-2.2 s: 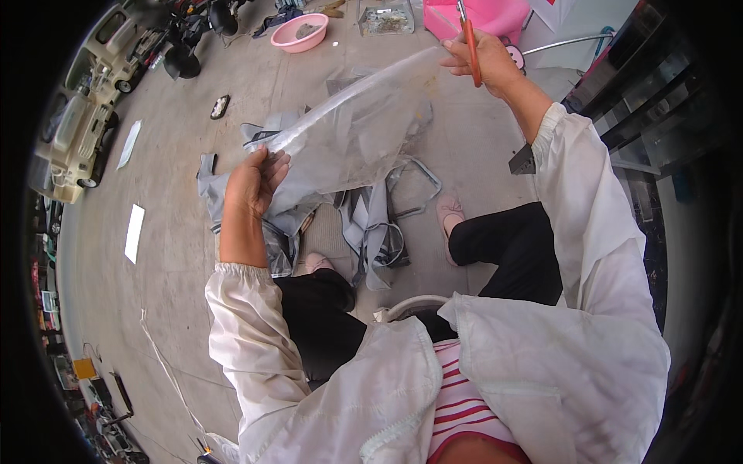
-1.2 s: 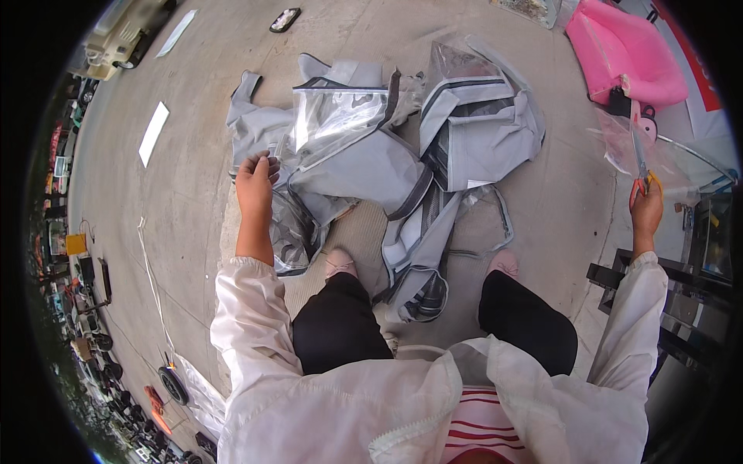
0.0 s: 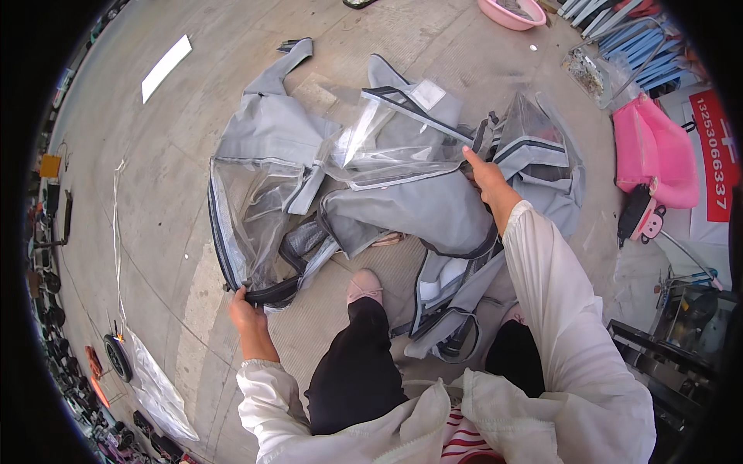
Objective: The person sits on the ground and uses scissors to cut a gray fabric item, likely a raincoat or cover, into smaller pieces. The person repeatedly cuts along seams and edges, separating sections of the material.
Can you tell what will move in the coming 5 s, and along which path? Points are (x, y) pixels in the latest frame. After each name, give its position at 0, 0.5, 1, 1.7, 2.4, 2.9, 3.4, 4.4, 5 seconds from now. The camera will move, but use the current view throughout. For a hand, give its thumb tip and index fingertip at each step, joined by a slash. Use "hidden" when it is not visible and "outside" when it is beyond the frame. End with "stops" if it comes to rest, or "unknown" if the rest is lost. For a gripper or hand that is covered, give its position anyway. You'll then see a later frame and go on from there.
orange-handled scissors: (543, 313) (542, 310) (542, 310) (542, 310) (542, 310) (542, 310) (542, 310) (530, 309) (523, 310)
gray fabric cover with clear windows: (395, 191) (435, 127) (456, 131) (457, 184) (428, 174) (454, 191) (451, 186) (456, 185) (497, 172)
left hand: (240, 286)/(241, 284) (163, 224)/(166, 218) (220, 176)/(214, 183) (407, 181)/(399, 142) (307, 206)/(296, 219) (416, 238)/(409, 195) (395, 207)/(393, 175) (317, 189)/(305, 176) (383, 98)/(371, 106)
right hand: (463, 150)/(469, 169) (558, 68)/(545, 63) (555, 185)/(542, 185) (508, 228)/(495, 234) (498, 203)/(486, 200) (498, 291)/(500, 294) (481, 286)/(478, 290) (527, 309)/(524, 315) (521, 318)/(529, 323)

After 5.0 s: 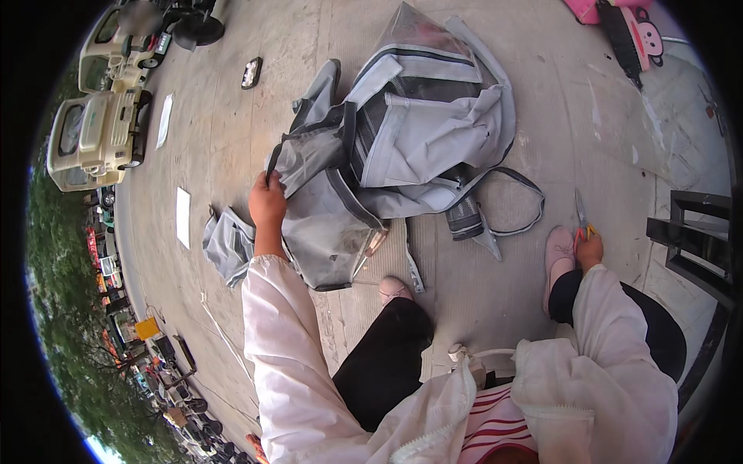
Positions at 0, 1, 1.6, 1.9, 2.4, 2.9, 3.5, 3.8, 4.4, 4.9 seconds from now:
orange-handled scissors: (583, 223) (490, 245) (497, 253) (467, 238) (485, 277) (467, 309) (483, 378) (475, 372) (466, 367) (461, 364)
gray fabric cover with clear windows: (342, 174) (381, 220) (385, 302) (390, 297) (390, 325) (396, 300) (409, 284) (408, 281) (409, 291) (411, 299)
left hand: (275, 172)/(278, 179) (321, 244)/(331, 251) (474, 352)/(458, 344) (487, 365)/(473, 361) (483, 370)/(452, 340) (460, 299)/(445, 284) (408, 297)/(418, 295) (406, 300)/(411, 302) (438, 315)/(439, 328) (433, 322)/(436, 333)
right hand: (581, 235)/(593, 236) (462, 259)/(472, 257) (481, 258)/(497, 258) (456, 255)/(470, 252) (466, 297)/(478, 283) (456, 331)/(464, 317) (468, 392)/(485, 389) (466, 376)/(480, 392) (461, 370)/(479, 382) (459, 361)/(469, 377)

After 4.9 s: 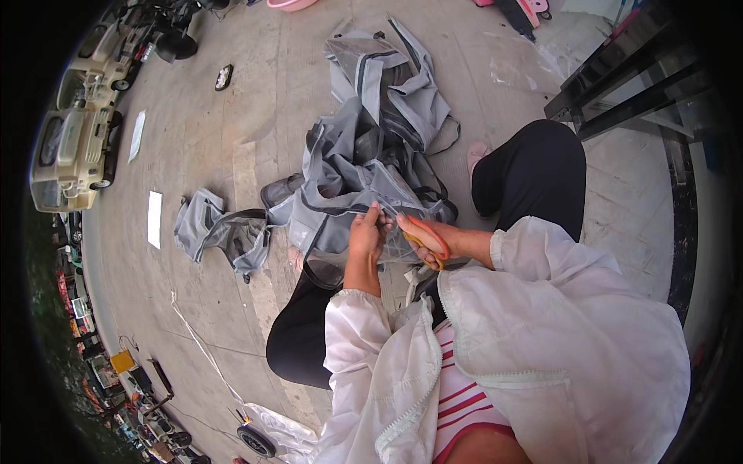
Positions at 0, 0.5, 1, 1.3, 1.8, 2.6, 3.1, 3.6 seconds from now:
orange-handled scissors: (406, 225) (400, 222) (394, 221) (391, 218) (389, 216) (396, 196) (351, 64) outside
gray fabric cover with clear windows: (354, 180) (354, 179) (352, 179) (353, 178) (352, 180) (344, 199) (294, 188) (189, 97)
left hand: (376, 202)/(381, 213) (374, 207)/(379, 216) (375, 210)/(379, 218) (376, 213)/(377, 222) (380, 229)/(382, 238) (328, 201)/(302, 171) (179, 208)/(185, 210) (88, 287)/(90, 275)
right hand: (401, 212)/(419, 243) (395, 207)/(410, 242) (388, 200)/(404, 235) (385, 199)/(390, 234) (384, 192)/(397, 227) (400, 206)/(410, 184) (354, 75)/(368, 69) outside

